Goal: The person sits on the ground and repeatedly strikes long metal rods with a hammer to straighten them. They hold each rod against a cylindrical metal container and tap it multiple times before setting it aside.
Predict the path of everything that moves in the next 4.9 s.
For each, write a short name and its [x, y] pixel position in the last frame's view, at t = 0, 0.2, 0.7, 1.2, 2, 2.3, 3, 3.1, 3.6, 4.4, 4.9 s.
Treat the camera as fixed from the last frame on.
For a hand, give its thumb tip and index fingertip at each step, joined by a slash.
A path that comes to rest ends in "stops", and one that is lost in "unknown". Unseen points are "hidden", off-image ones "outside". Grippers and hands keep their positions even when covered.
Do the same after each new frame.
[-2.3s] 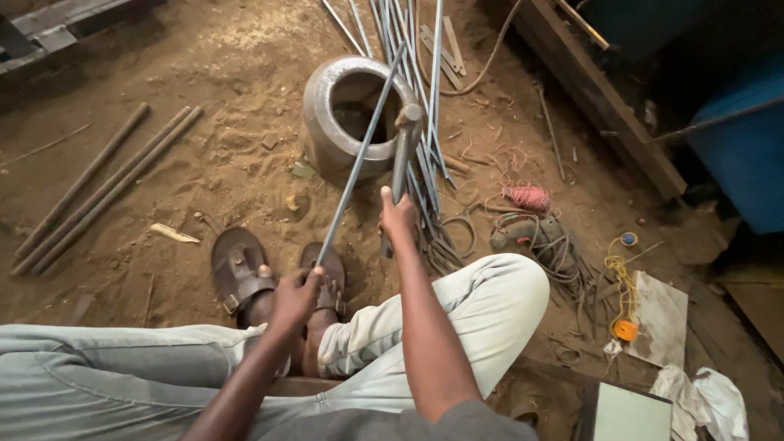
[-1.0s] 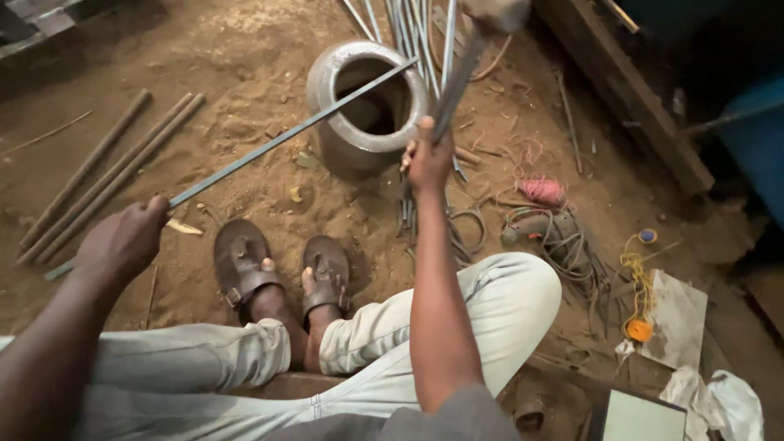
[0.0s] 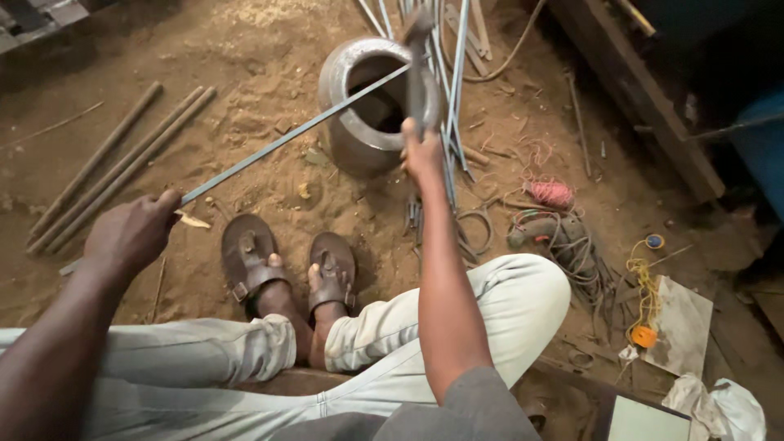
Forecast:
metal-handled hammer: [415, 100] [437, 107] [406, 185] [406, 182] [404, 165] [402, 171] stops
long square steel rod: [251, 160] [261, 159] [319, 157] [377, 148] [385, 144] [379, 149] [377, 144] [378, 145] [378, 150] stops
left hand: [173, 213]/[171, 209] [172, 215]/[170, 210] [234, 251]/[226, 249] [347, 242]/[346, 246] [380, 245]/[389, 248] [374, 245]/[382, 250] [365, 240]/[386, 238] [364, 239]/[385, 236] [362, 238]/[383, 226] stops
right hand: [412, 119]/[412, 131] [424, 133]/[415, 148] [394, 197]/[394, 213] [392, 198]/[393, 214] [392, 190]/[401, 201] [387, 195]/[390, 210] stops

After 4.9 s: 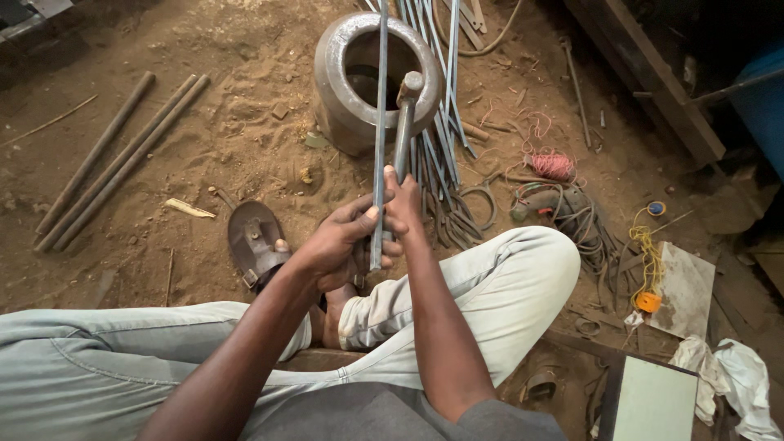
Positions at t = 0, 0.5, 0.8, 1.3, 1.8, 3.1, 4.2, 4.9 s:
metal-handled hammer: [402, 143] [402, 148] [414, 134] [388, 122] [401, 118] [405, 108] [411, 142] [413, 142]
long square steel rod: [381, 123] [369, 122] [363, 96] [362, 90] [360, 85] [361, 116] [368, 127] [371, 137]
left hand: [371, 206]/[392, 196] [360, 209]/[371, 214] [346, 200]/[349, 212] [344, 194]/[346, 211] [341, 178]/[344, 199] [331, 235]/[332, 254] [354, 233]/[368, 241] [362, 238]/[390, 220]
right hand: [388, 168]/[390, 182] [387, 166]/[388, 179] [395, 150]/[393, 161] [385, 132]/[389, 141] [382, 142]/[390, 157] [399, 122]/[404, 137] [395, 155]/[395, 167] [396, 153]/[397, 163]

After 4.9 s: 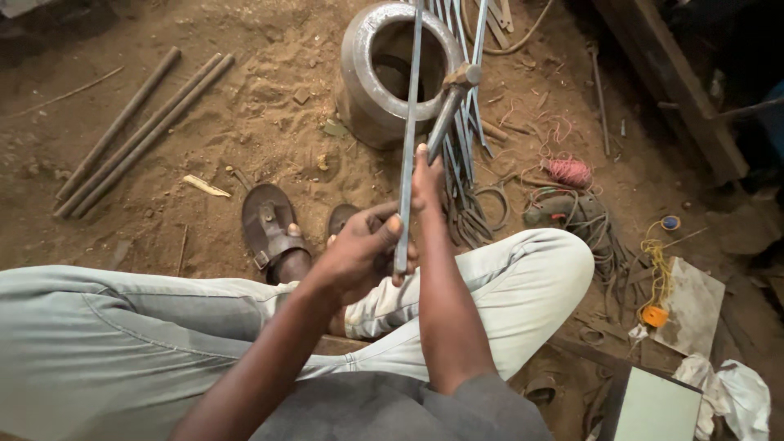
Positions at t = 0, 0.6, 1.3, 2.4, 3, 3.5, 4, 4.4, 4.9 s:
metal-handled hammer: [437, 135] [438, 132] [437, 137] [451, 67] [426, 148] [421, 153] [422, 149] [421, 150] [415, 150]
long square steel rod: [410, 123] [414, 134] [392, 121] [385, 110] [388, 105] [399, 113] [436, 90] [450, 86] [437, 89]
left hand: [394, 219]/[419, 206] [393, 246]/[421, 231] [366, 246]/[368, 247] [345, 228]/[342, 258] [351, 233]/[338, 234] [371, 232]/[379, 248] [431, 180]/[444, 202] [444, 156]/[460, 189] [436, 151]/[444, 185]
right hand: [420, 144]/[419, 154] [421, 142]/[426, 142] [422, 143]/[419, 150] [430, 82]/[429, 103] [410, 160]/[409, 173] [404, 162]/[404, 171] [418, 170]/[407, 175] [422, 197]/[404, 199] [416, 201]/[398, 204]

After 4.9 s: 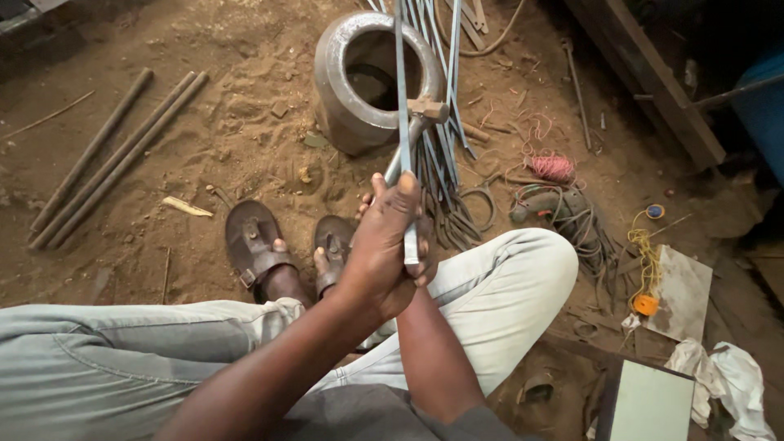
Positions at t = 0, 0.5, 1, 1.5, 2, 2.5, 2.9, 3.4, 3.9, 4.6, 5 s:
metal-handled hammer: [394, 167] [394, 171] [396, 167] [395, 168] [401, 170] [419, 174] [477, 162] [447, 158] [402, 172] [395, 171] [397, 183]
long square steel rod: [403, 113] [405, 124] [404, 121] [405, 122] [395, 107] [370, 99] [391, 82] [398, 49] [374, 60] [326, 115] [315, 130]
left hand: [403, 181]/[415, 213] [396, 186]/[417, 216] [381, 184]/[424, 214] [383, 182]/[435, 207] [379, 175]/[402, 194] [332, 187]/[323, 194] [428, 246]/[425, 230] [307, 62]/[327, 22] [320, 49]/[317, 45] [227, 194]/[219, 195] [204, 207]/[199, 206]
right hand: [399, 218]/[382, 222] [400, 217]/[382, 221] [399, 218]/[382, 221] [399, 218]/[380, 221] [391, 182]/[379, 188] [415, 169]/[401, 175] [470, 163]/[456, 163] [437, 163]/[425, 166] [387, 179]/[379, 188] [380, 181]/[373, 188] [381, 184]/[377, 191]

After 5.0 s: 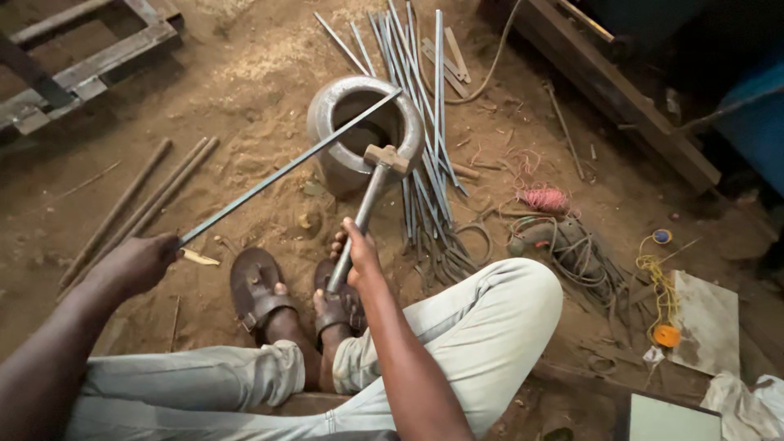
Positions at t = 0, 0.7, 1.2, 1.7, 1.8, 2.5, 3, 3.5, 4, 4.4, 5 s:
metal-handled hammer: [364, 216] [379, 191] [426, 93] [419, 160] [410, 170] [405, 180] [404, 174] [403, 177] [414, 128] [382, 110] [428, 67]
long square steel rod: [279, 173] [266, 165] [262, 175] [262, 170] [262, 171] [260, 178] [224, 185] [249, 169] [246, 177] [239, 164] [242, 168]
left hand: [176, 253]/[173, 252] [171, 235]/[158, 246] [169, 237]/[163, 240] [168, 242]/[160, 252] [168, 244]/[160, 260] [173, 250]/[164, 252] [159, 239]/[145, 240] [151, 236]/[142, 233] [149, 241]/[143, 259] [140, 239]/[138, 245] [146, 237]/[143, 248]
right hand: [347, 219]/[345, 225] [377, 192]/[368, 190] [404, 117]/[425, 107] [408, 177]/[414, 181] [398, 186]/[405, 188] [394, 180]/[392, 185] [392, 174]/[392, 178] [389, 181]/[391, 183] [397, 145]/[399, 149] [383, 112]/[384, 123] [404, 87]/[404, 91]

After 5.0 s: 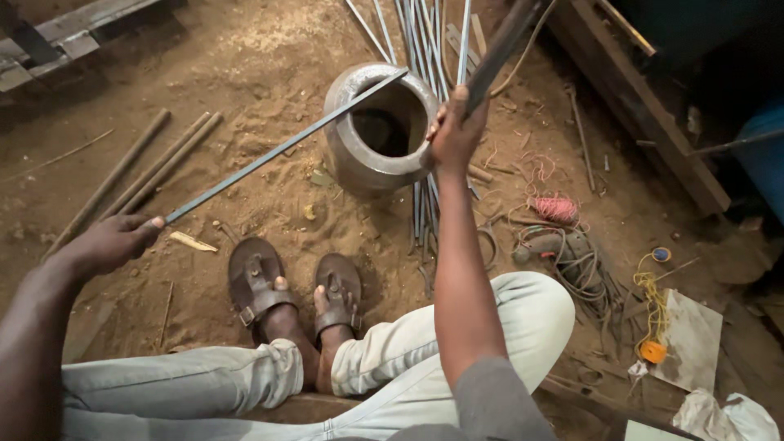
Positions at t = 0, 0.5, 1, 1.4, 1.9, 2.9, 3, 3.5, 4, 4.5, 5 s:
metal-handled hammer: [484, 76] [434, 148] [456, 144] [477, 87] [437, 172] [420, 199] stops
long square steel rod: [267, 158] [271, 159] [271, 157] [253, 168] [271, 155] [366, 174] [366, 176] [370, 172] [383, 173] [390, 164] [391, 169]
left hand: [162, 222]/[156, 232] [164, 221]/[156, 219] [167, 218]/[156, 217] [161, 218]/[147, 221] [165, 213]/[152, 218] [340, 256]/[344, 257] [336, 266]/[337, 274] [347, 291]/[349, 291] [371, 288]/[385, 279] [396, 270]/[412, 246] [388, 247]/[409, 231]
right hand: [457, 95]/[453, 98] [427, 157]/[420, 169] [447, 145]/[441, 156] [441, 110]/[453, 111] [412, 192]/[416, 194] [396, 219]/[402, 221] [395, 218]/[401, 220] [392, 216]/[398, 216] [390, 216]/[395, 217] [392, 223]/[393, 221] [410, 222]/[404, 221]

